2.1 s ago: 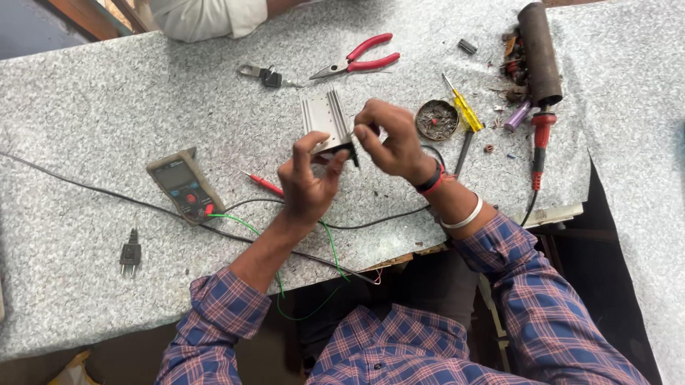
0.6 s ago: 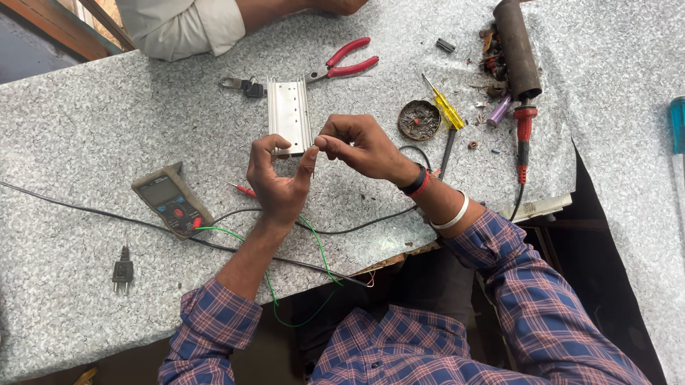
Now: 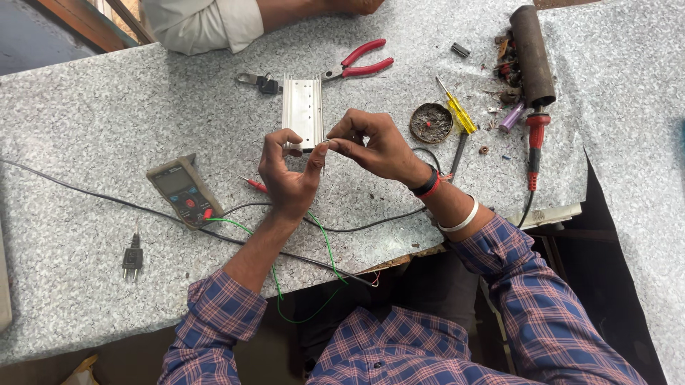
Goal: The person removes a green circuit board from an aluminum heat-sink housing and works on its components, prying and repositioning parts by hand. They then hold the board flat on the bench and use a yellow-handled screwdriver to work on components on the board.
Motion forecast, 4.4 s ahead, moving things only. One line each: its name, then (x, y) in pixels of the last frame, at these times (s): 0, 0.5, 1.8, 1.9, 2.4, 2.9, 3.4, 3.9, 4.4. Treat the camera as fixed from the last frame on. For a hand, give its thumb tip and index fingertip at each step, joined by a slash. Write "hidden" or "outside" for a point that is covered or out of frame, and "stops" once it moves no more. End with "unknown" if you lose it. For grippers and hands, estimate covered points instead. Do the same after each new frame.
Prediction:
green circuit board with aluminum heat sink: (303, 114) (292, 120) (299, 124) (304, 123) (304, 127) (306, 125) (313, 125) stops
left hand: (326, 147)/(298, 141) (316, 153)/(289, 147) (325, 158)/(295, 152) (328, 157)/(299, 149) (329, 161)/(299, 155) (330, 160)/(301, 154) (337, 162)/(307, 155) (334, 158)/(307, 152) (337, 162)/(305, 148)
right hand: (331, 146)/(336, 141) (320, 153)/(327, 148) (325, 157)/(332, 152) (329, 155)/(337, 150) (329, 159)/(337, 154) (331, 154)/(332, 149) (339, 151)/(341, 167) (341, 154)/(341, 160) (345, 146)/(336, 155)

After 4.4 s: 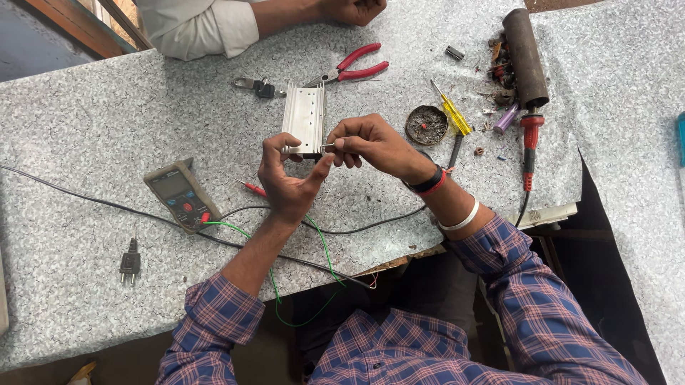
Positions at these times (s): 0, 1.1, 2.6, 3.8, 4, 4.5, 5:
green circuit board with aluminum heat sink: (304, 120) (302, 121) (307, 121) (306, 126) (300, 127) (289, 134) (280, 140)
left hand: (330, 158)/(296, 143) (327, 156)/(294, 149) (335, 158)/(302, 153) (335, 162)/(301, 156) (329, 165)/(294, 158) (320, 170)/(287, 164) (312, 178)/(278, 171)
right hand: (337, 141)/(329, 151) (332, 146)/(331, 152) (337, 151)/(337, 148) (334, 150)/(336, 153) (328, 152)/(332, 158) (319, 161)/(321, 156) (310, 170)/(313, 163)

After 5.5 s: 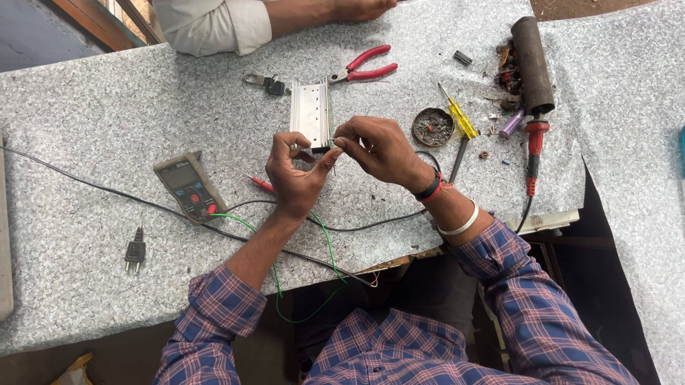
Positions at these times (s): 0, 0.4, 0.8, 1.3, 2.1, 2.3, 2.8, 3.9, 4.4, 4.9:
green circuit board with aluminum heat sink: (310, 114) (319, 111) (325, 112) (322, 133) (314, 141) (315, 141) (320, 177) (356, 215) (347, 210) (351, 212)
left hand: (337, 154)/(305, 145) (352, 159)/(318, 148) (355, 163)/(323, 150) (327, 171)/(311, 157) (317, 183)/(307, 165) (320, 182)/(309, 163) (314, 190)/(304, 184) (335, 171)/(339, 185) (331, 171)/(336, 176) (335, 168)/(338, 178)
right hand: (336, 143)/(339, 140) (350, 144)/(354, 148) (358, 146)/(358, 155) (333, 168)/(338, 170) (320, 180)/(325, 176) (324, 177)/(326, 171) (332, 164)/(336, 164) (349, 179)/(353, 172) (339, 173)/(343, 169) (342, 172)/(347, 165)

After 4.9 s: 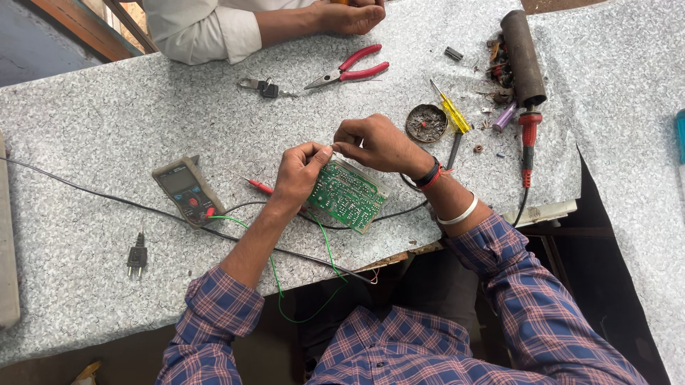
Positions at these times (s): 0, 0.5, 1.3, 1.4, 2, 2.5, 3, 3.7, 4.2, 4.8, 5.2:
green circuit board with aluminum heat sink: (347, 194) (349, 188) (341, 133) (344, 131) (338, 115) (300, 119) (272, 141) (264, 139) stops
small metal screw: hidden hidden hidden hidden hidden hidden (291, 106) (276, 126) (268, 124) (271, 121) (272, 119)
left hand: (329, 149)/(333, 159) (327, 146)/(332, 154) (315, 123)/(309, 109) (325, 127)/(313, 102) (352, 150)/(315, 93) (309, 134)/(291, 109) (269, 146)/(267, 115) (268, 151)/(262, 115) (260, 148)/(256, 114) stops
right hand: (336, 150)/(340, 144) (339, 143)/(345, 138) (360, 103)/(362, 103) (363, 105)/(365, 102) (354, 94)/(356, 98) (325, 101)/(330, 99) (293, 105)/(287, 100) (282, 129)/(281, 124) (274, 127)/(273, 121) stops

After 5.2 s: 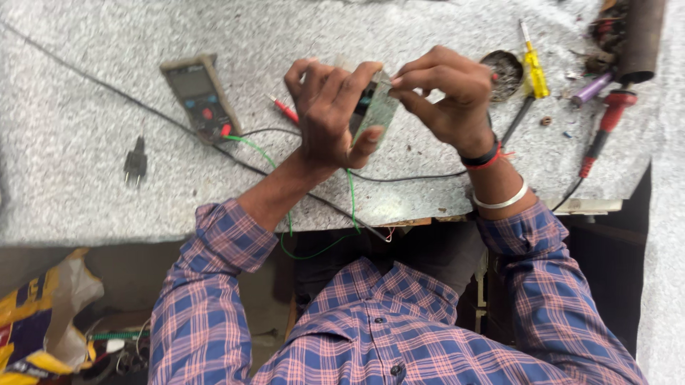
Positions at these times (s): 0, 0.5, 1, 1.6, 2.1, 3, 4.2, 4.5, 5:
green circuit board with aluminum heat sink: (375, 112) (440, 109) (461, 104) (454, 113) (443, 109) (440, 109) (448, 102) (449, 103) (456, 103)
small metal screw: (386, 81) (438, 78) (451, 73) hidden hidden hidden hidden hidden hidden
left hand: (380, 130)/(376, 64) (444, 127)/(428, 54) (458, 120)/(448, 48) (459, 133)/(446, 52) (467, 125)/(443, 51) (446, 110)/(442, 65) (451, 101)/(447, 52) (451, 101)/(446, 53) (456, 99)/(453, 49)
right hand: (391, 90)/(398, 84) (440, 92)/(451, 77) (450, 91)/(462, 72) (454, 85)/(467, 84) (452, 80)/(463, 72) (451, 82)/(469, 82) (455, 77)/(466, 75) (457, 78)/(470, 74) (463, 73)/(474, 71)

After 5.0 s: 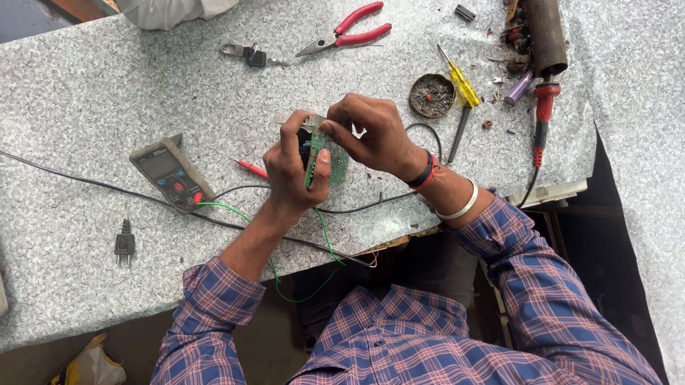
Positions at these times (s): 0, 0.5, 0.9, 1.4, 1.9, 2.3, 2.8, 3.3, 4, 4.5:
green circuit board with aluminum heat sink: (325, 152) (309, 172) (290, 210) (298, 209) (330, 177) (339, 163) (332, 162) (334, 169) (332, 162) (326, 172)
left hand: (325, 148)/(307, 113) (282, 173)/(275, 125) (240, 179)/(282, 139) (255, 164)/(298, 142) (304, 152)/(298, 122) (329, 157)/(311, 117) (326, 155)/(306, 124) (323, 157)/(305, 125) (324, 145)/(304, 121) (321, 154)/(300, 123)
right hand: (323, 128)/(333, 123) (327, 128)/(332, 105) (303, 166)/(285, 124) (315, 144)/(291, 140) (319, 121)/(310, 132) (343, 103)/(339, 124) (339, 101)/(334, 121) (332, 116)/(314, 126) (332, 110)/(319, 131) (325, 120)/(308, 134)

